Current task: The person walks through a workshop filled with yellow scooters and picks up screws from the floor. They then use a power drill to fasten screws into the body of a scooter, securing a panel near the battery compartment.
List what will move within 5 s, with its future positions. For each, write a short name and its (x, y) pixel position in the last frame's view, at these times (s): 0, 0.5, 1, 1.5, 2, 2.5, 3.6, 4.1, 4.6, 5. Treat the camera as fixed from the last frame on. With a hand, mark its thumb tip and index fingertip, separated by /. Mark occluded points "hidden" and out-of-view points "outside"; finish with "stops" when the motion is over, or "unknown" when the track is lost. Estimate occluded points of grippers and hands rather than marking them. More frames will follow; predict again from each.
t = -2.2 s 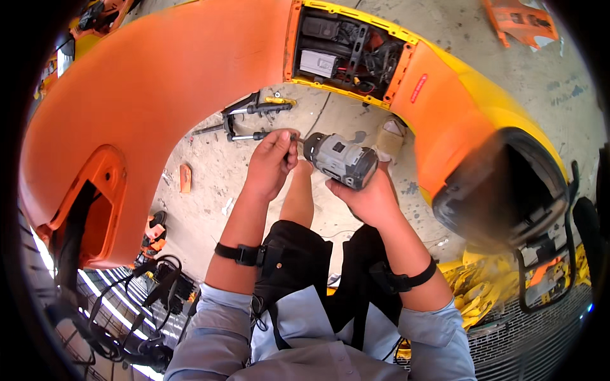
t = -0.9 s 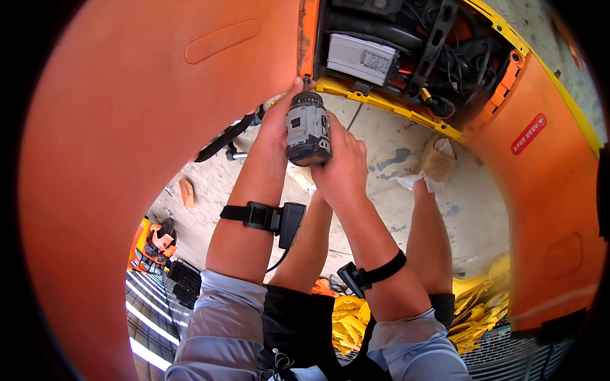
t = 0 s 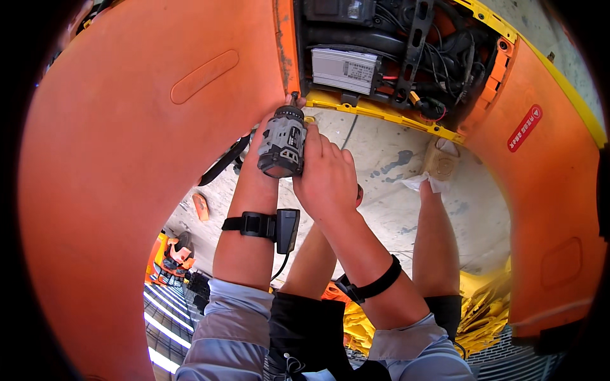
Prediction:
grey cordless power drill: (283, 143) (278, 141) (272, 138) (277, 133) (274, 133) (275, 133) (268, 149) (404, 207) (490, 357) (509, 338)
handful of black screws: hidden hidden hidden hidden hidden hidden (219, 164) (308, 214) (454, 356) (385, 248)
left hand: (282, 103)/(297, 101) (280, 116)/(289, 111) (213, 145)/(233, 172) (229, 97)/(241, 134) (223, 104)/(237, 136) (221, 108)/(240, 134) (185, 146)/(212, 151) (268, 208)/(308, 158) (461, 373)/(488, 314) (513, 310)/(521, 253)
right hand: (306, 168)/(314, 126) (300, 165)/(315, 124) (299, 159)/(309, 136) (299, 154)/(310, 135) (296, 154)/(308, 132) (298, 152)/(310, 129) (303, 159)/(308, 137) (401, 252)/(424, 191) outside/(504, 337) outside/(487, 354)

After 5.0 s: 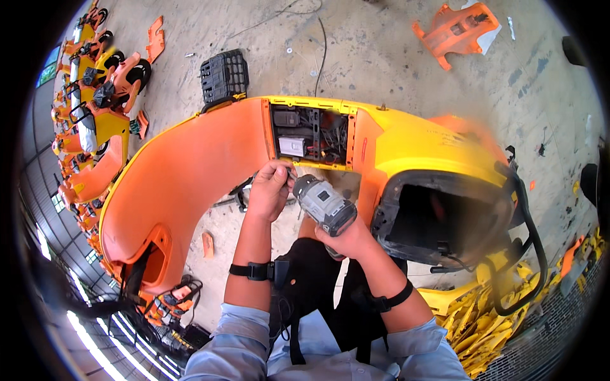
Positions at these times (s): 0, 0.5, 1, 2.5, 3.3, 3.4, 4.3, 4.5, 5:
grey cordless power drill: (323, 204) (296, 174) (282, 139) (274, 124) (255, 115) stops
handful of black screws: (277, 176) (266, 161) hidden hidden hidden hidden hidden hidden hidden
small dark screw: (289, 171) (269, 151) hidden hidden (266, 107) stops
left hand: (281, 167)/(288, 165) (265, 145)/(275, 149) (264, 116)/(272, 120) (264, 112)/(273, 114) (240, 91)/(244, 106) (240, 91)/(244, 106) (242, 82)/(244, 98) stops
right hand: (316, 229)/(319, 213) (290, 196)/(295, 181) (276, 153)/(284, 132) (274, 135)/(280, 119) (260, 136)/(269, 124) (260, 136)/(269, 124) (255, 130)/(266, 123) stops

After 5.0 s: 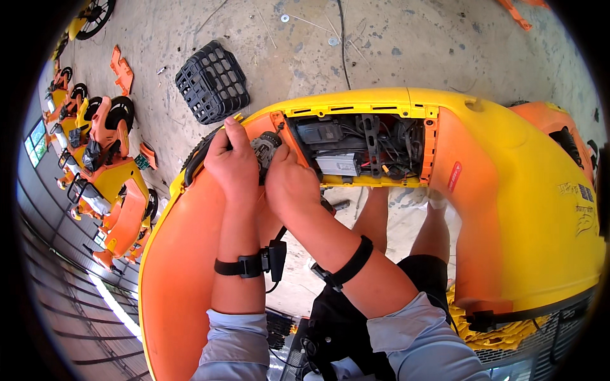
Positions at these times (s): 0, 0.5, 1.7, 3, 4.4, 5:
grey cordless power drill: (264, 151) (262, 150) (261, 153) (274, 149) outside outside
handful of black screws: hidden hidden hidden hidden (387, 295) (398, 380)
left hand: (230, 119)/(243, 142) (226, 119)/(241, 142) (224, 125)/(241, 142) (242, 111)/(253, 135) (373, 284)/(394, 279) (398, 380)/(410, 373)
right hand: (280, 170)/(288, 154) (278, 167)/(286, 156) (278, 167)/(290, 148) (288, 164)/(294, 151) (464, 364)/(473, 352) (511, 338)/(528, 319)

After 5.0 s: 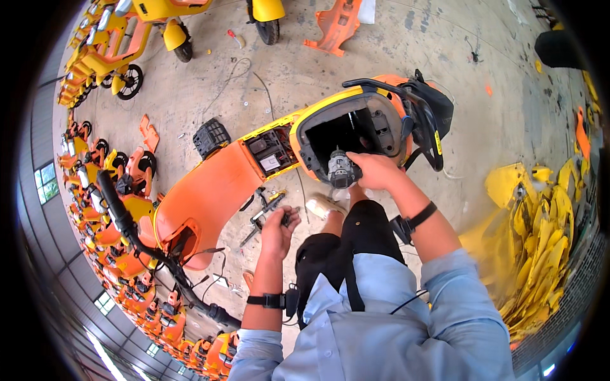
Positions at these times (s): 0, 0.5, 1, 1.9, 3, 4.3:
grey cordless power drill: (341, 170) (344, 156) stops
handful of black screws: (285, 219) (300, 303) (335, 328) (359, 276) (539, 95) (544, 120)
left hand: (279, 210)/(288, 208) (294, 299)/(299, 295) (328, 326)/(332, 323) (349, 273)/(355, 273) (541, 89)/(542, 93) (542, 116)/(541, 112)
right hand: (363, 178)/(351, 153) (354, 171)/(353, 164) (400, 258)/(394, 245) (512, 214)/(512, 202) (537, 212)/(535, 211) (558, 98)/(555, 99)

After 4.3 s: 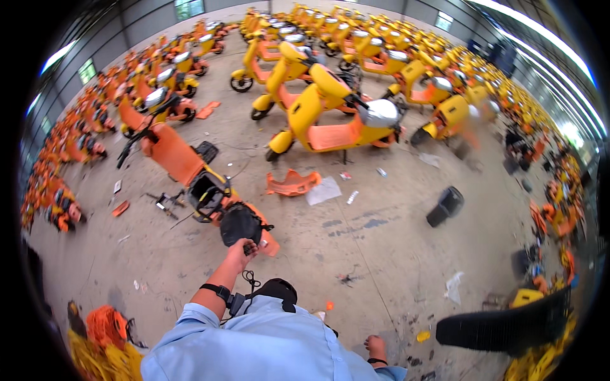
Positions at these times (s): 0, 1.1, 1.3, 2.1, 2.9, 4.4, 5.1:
handful of black screws: (249, 249) (196, 207) (201, 202) (199, 205) hidden (206, 213) (205, 211)
left hand: (246, 240)/(251, 243) (194, 203)/(196, 204) (197, 198)/(200, 199) (196, 200)/(200, 200) (204, 220)/(205, 218) (209, 213)/(208, 208) (208, 214)/(206, 204)
right hand: (368, 336)/(366, 336) (337, 292)/(342, 291) (333, 291)/(339, 291) (328, 304)/(334, 303) (321, 300)/(327, 299) (312, 294)/(318, 293) (305, 284)/(309, 283)

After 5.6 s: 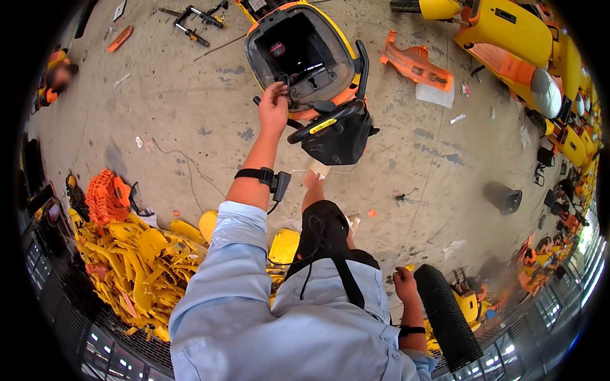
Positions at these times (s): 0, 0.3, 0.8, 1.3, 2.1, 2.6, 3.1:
left hand: (285, 97)/(283, 84) (291, 91)/(292, 86) (241, 174)/(235, 178) (480, 267)/(497, 254) (477, 312)/(477, 306) (466, 255)/(470, 246) (488, 255)/(488, 249)
right hand: (395, 275)/(397, 269) (392, 275)/(394, 269) (389, 270)/(390, 267) (446, 276)/(443, 260) (405, 296)/(405, 293) (442, 374)/(443, 373) outside

